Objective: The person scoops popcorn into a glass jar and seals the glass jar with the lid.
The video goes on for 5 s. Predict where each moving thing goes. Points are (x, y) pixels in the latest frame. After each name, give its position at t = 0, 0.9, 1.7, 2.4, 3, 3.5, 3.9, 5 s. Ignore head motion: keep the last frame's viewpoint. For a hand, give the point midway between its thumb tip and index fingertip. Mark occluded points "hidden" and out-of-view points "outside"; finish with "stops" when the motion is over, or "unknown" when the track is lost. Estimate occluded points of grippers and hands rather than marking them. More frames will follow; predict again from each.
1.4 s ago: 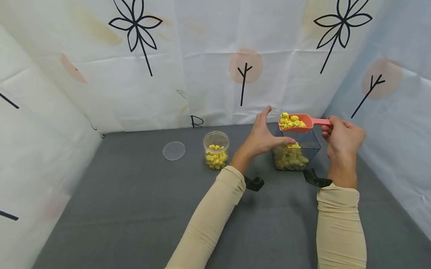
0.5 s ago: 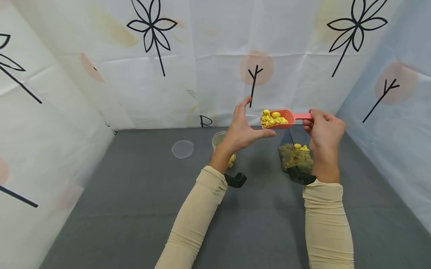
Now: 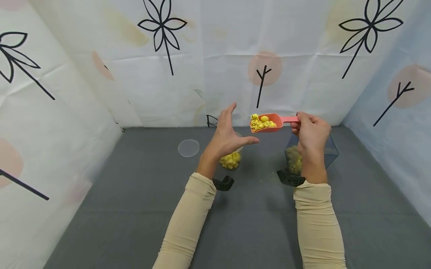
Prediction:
pink plastic scoop: (275, 122) (259, 129) (253, 132) (250, 132) (248, 130) (248, 130) (252, 127) (292, 119)
scoopful of yellow popcorn: (262, 123) (247, 131) (242, 135) (239, 138) hidden hidden hidden hidden
left hand: (246, 120) (235, 136) (235, 138) (235, 138) (236, 138) (236, 138) (236, 138) (249, 123)
right hand: (298, 111) (279, 118) (274, 121) (274, 115) (269, 113) (270, 114) (277, 113) (326, 107)

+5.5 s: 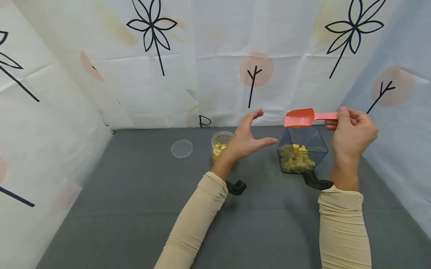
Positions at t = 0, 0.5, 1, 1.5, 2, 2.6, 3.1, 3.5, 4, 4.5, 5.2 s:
pink plastic scoop: (306, 117) (316, 126) (309, 132) (309, 137) (311, 142) (308, 145) (308, 147) stops
left hand: (270, 125) (289, 129) (300, 135) stops
right hand: (343, 106) (352, 112) (332, 116) (322, 120) (319, 126) (314, 133) (314, 136) stops

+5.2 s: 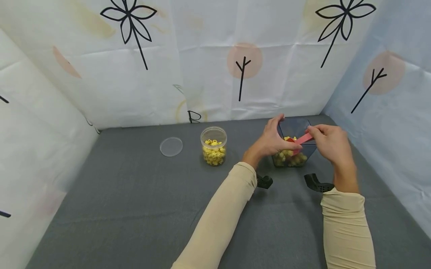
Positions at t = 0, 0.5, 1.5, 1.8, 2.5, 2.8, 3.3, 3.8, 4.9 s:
pink plastic scoop: (298, 142) (295, 140) (302, 135) (304, 134) (310, 130) (311, 129) (311, 128) (311, 122) (290, 111)
scoopful of yellow popcorn: hidden hidden (291, 136) (291, 134) (297, 129) (298, 127) (298, 126) (296, 120) (276, 111)
left hand: (293, 129) (294, 129) (293, 129) (292, 129) (292, 129) (292, 129) (290, 128) (284, 125) (261, 112)
right hand: (309, 129) (310, 128) (325, 123) (326, 124) (334, 123) (335, 121) (336, 120) (337, 114) (316, 101)

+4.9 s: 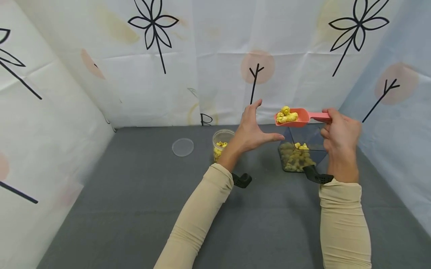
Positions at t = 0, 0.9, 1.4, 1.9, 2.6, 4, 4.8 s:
pink plastic scoop: (301, 117) (265, 117) (256, 122) (252, 125) (249, 129) (245, 127) (263, 121)
scoopful of yellow popcorn: (287, 116) (253, 118) (244, 123) (241, 127) (238, 131) hidden hidden
left hand: (273, 117) (240, 118) (231, 126) (231, 132) (231, 136) stops
right hand: (327, 107) (289, 107) (277, 112) (274, 116) (269, 118) (267, 110) (291, 108)

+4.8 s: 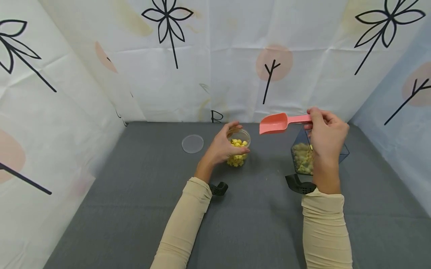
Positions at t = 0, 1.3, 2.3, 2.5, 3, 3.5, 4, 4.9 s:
pink plastic scoop: (280, 122) (329, 135) (319, 145) (322, 148) stops
left hand: (244, 136) (244, 136) (244, 136) (244, 136) (243, 135) (222, 122) (197, 122) (192, 139)
right hand: (311, 108) (353, 123) (344, 133) (347, 133) (322, 121) (262, 123) (240, 135) (234, 146)

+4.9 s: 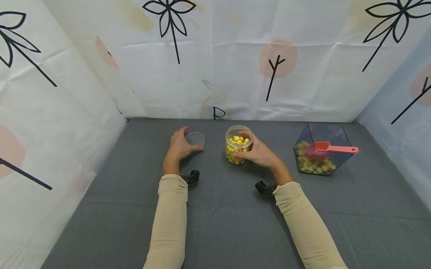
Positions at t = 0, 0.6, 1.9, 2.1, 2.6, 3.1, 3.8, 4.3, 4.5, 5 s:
round translucent lid: (195, 140) (196, 135) (214, 130) (214, 129) (220, 123) (233, 127) (240, 135) stops
left hand: (194, 136) (193, 130) (214, 124) (213, 122) (222, 121) (234, 124) (243, 130) stops

